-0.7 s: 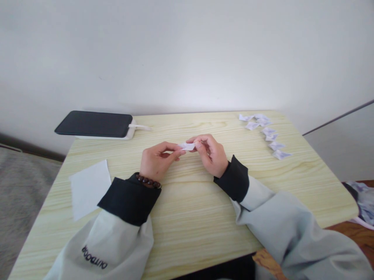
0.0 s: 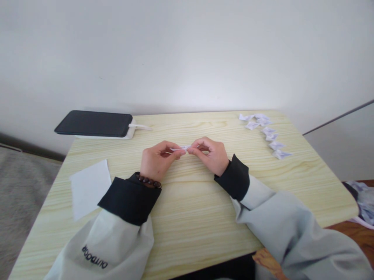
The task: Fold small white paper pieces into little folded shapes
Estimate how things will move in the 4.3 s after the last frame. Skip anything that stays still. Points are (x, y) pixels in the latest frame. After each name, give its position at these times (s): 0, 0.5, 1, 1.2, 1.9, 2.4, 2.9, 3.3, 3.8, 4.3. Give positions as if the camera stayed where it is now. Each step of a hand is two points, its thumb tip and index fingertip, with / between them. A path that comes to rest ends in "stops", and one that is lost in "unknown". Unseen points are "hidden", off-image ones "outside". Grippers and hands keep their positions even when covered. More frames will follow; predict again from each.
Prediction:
left hand: (185, 151)/(180, 150) (182, 148)/(178, 144) (185, 153)/(186, 151) (185, 153)/(186, 151) (184, 156)/(186, 155) (184, 157)/(186, 157) (183, 155)/(185, 156) (186, 154)/(184, 150) (182, 152)/(183, 152) (179, 148)/(179, 147)
right hand: (188, 150)/(192, 150) (189, 148)/(193, 147) (191, 150)/(188, 151) (191, 154)/(187, 153) (191, 156)/(189, 155) (191, 158)/(188, 157) (191, 156)/(189, 156) (190, 151)/(191, 151) (189, 153)/(187, 154) (191, 148)/(187, 148)

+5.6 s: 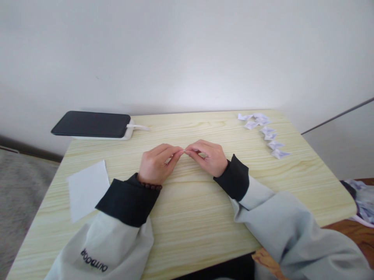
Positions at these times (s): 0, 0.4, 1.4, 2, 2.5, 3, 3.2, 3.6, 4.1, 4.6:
left hand: (181, 153)/(182, 152) (181, 153)/(182, 153) (178, 152)/(179, 149) (178, 151)/(178, 153) (179, 156)/(182, 155) (183, 160)/(185, 157) (183, 161)/(183, 157) (183, 160)/(183, 158) (181, 157)/(182, 153) (173, 150)/(174, 149)
right hand: (188, 152)/(186, 155) (188, 153)/(185, 155) (191, 147)/(190, 147) (191, 154)/(188, 156) (190, 156)/(186, 155) (187, 160)/(185, 158) (187, 160)/(186, 158) (186, 160)/(187, 158) (188, 155)/(188, 151) (193, 148)/(190, 147)

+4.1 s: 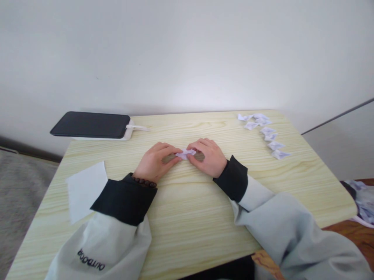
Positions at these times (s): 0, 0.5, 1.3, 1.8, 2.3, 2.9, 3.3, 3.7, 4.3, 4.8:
left hand: (181, 157)/(182, 153) (173, 151)/(174, 150) (176, 152)/(176, 150) (177, 153)/(179, 154) (177, 154)/(177, 157) (181, 157)/(183, 151) (180, 158)/(181, 156) (182, 161)/(182, 159) (181, 159)/(183, 155) (178, 156)/(177, 150)
right hand: (188, 156)/(187, 152) (193, 149)/(190, 147) (194, 150)/(193, 150) (190, 154)/(189, 154) (189, 153)/(188, 155) (189, 156)/(185, 152) (186, 159)/(184, 156) (185, 161)/(185, 159) (186, 159)/(185, 156) (190, 152)/(189, 150)

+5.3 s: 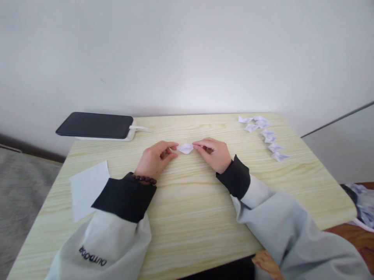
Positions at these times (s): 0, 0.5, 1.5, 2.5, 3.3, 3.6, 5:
small folded white paper boat: (185, 148) (208, 139) (248, 141) (254, 138) stops
white square paper sheet: (90, 190) (90, 190) (90, 190) (127, 172) (113, 171) (110, 170) (184, 158)
left hand: (177, 154)/(178, 147) (181, 155)/(184, 153) (185, 160)/(188, 156) (135, 177)/(127, 163) (122, 172)/(115, 163) (118, 173)/(117, 168) (176, 153)/(181, 150)
right hand: (195, 147)/(191, 146) (217, 137)/(215, 136) (242, 140)/(239, 137) (184, 158)/(179, 155) (185, 159)/(180, 154) (184, 159)/(180, 154) (188, 150)/(187, 153)

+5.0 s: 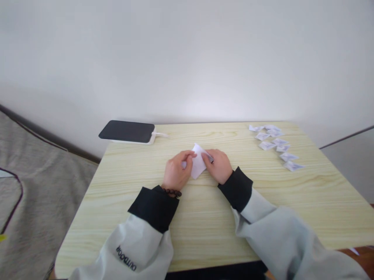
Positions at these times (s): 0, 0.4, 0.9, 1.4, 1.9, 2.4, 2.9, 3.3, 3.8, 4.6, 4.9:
left hand: (192, 156)/(196, 154) (193, 155)/(189, 154) (194, 154)/(191, 155) (185, 144)/(189, 149) (183, 140)/(192, 150) (197, 155)/(194, 151) (197, 153)/(193, 154) (196, 153)/(193, 153) (197, 153)/(194, 153) (196, 154)/(194, 150) (197, 154)/(195, 154)
right hand: (202, 154)/(200, 157) (204, 152)/(203, 152) (205, 152)/(204, 156) (206, 151)/(201, 153) (207, 150)/(201, 150) (208, 150)/(201, 151) (204, 154)/(200, 152) stops

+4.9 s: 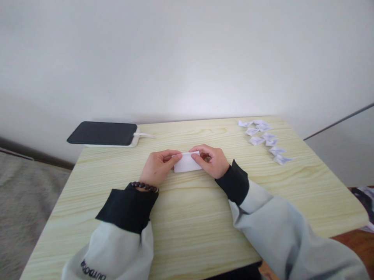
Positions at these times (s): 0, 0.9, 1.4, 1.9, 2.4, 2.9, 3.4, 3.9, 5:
left hand: (184, 156)/(183, 156) (182, 157)/(180, 158) (182, 157)/(181, 158) (180, 158)/(181, 158) (179, 155)/(183, 158) (178, 159)/(180, 162) (185, 160)/(184, 164) (182, 158)/(181, 161) (183, 163)/(186, 154)
right hand: (193, 157)/(190, 154) (193, 158)/(195, 160) (192, 159)/(191, 156) (193, 158)/(191, 160) (194, 158)/(193, 161) (199, 156)/(198, 159) (194, 161)/(192, 164) (193, 158)/(194, 160) (193, 159)/(188, 159)

